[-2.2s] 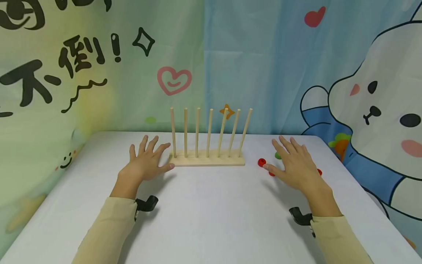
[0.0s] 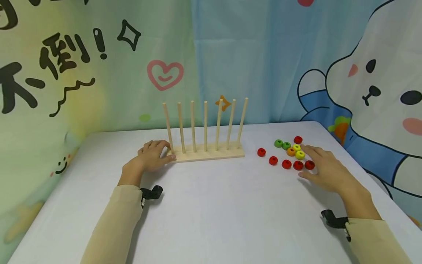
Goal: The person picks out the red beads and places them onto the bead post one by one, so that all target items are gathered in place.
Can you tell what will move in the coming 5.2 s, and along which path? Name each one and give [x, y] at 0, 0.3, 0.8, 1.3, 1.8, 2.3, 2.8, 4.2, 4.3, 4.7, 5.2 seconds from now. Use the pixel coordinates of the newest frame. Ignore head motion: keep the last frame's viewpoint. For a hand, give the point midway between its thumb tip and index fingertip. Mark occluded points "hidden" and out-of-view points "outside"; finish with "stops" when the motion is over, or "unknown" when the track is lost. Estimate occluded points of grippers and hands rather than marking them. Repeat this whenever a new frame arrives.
red bead: [309, 165] [309, 165] [309, 165] [309, 165] [309, 165] [309, 167] [310, 164] [287, 149] [283, 148] [273, 145] [261, 147]
right hand: [301, 160] [306, 161] [311, 164] [310, 166] [307, 166] [309, 167] [307, 165] [285, 148] [282, 148] [272, 145] [260, 146]

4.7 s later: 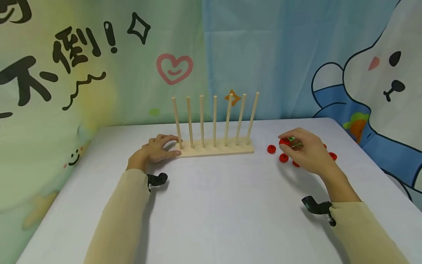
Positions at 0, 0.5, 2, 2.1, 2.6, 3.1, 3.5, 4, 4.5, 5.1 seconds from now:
red bead: [284, 142] [272, 144] [233, 127] [232, 127] [224, 124] [213, 121] [201, 117] [187, 107] [177, 96] [176, 100]
right hand: [283, 142] [271, 144] [234, 129] [232, 129] [224, 126] [213, 123] [200, 120] [186, 109] [175, 98] [175, 97]

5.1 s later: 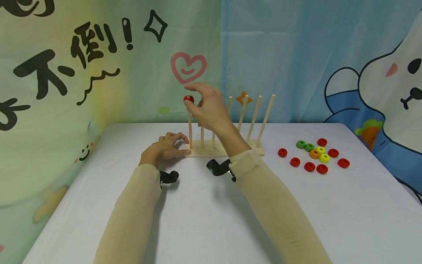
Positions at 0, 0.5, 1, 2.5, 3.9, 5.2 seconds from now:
red bead: [189, 100] [191, 146] stops
right hand: [190, 96] [188, 104] [216, 123] [261, 146] [301, 149] [319, 166]

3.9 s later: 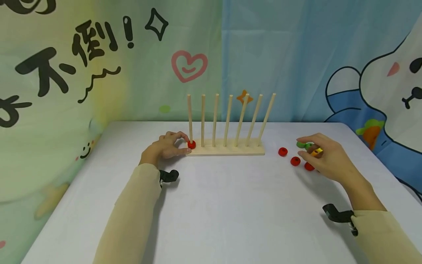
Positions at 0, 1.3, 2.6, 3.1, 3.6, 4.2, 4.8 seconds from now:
red bead: [322, 167] [322, 167] [319, 157] [305, 151] [294, 150] [273, 145] [259, 138]
right hand: [301, 149] [319, 166] [315, 157] [304, 154] [292, 152] [272, 146] [257, 139]

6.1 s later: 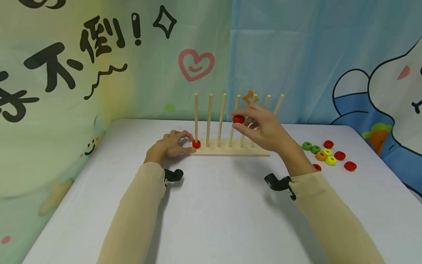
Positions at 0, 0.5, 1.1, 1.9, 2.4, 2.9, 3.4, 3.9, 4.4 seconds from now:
red bead: [239, 119] [224, 111] [205, 102] [196, 106] [196, 140] stops
right hand: [237, 122] [224, 114] [208, 104] [197, 95] [199, 102] [219, 117] [243, 126] [263, 135] [278, 139]

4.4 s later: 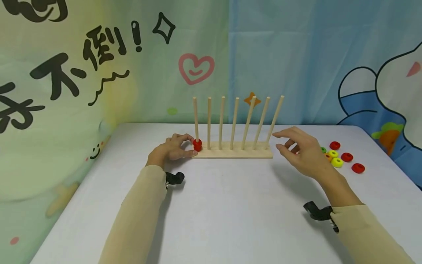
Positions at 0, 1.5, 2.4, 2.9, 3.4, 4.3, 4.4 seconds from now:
red bead: [319, 171] [319, 171] [319, 171] [318, 171] [320, 164] [303, 152] [300, 152]
right hand: [279, 141] [317, 156] [316, 166] [316, 170] [315, 162] [303, 154] [300, 152]

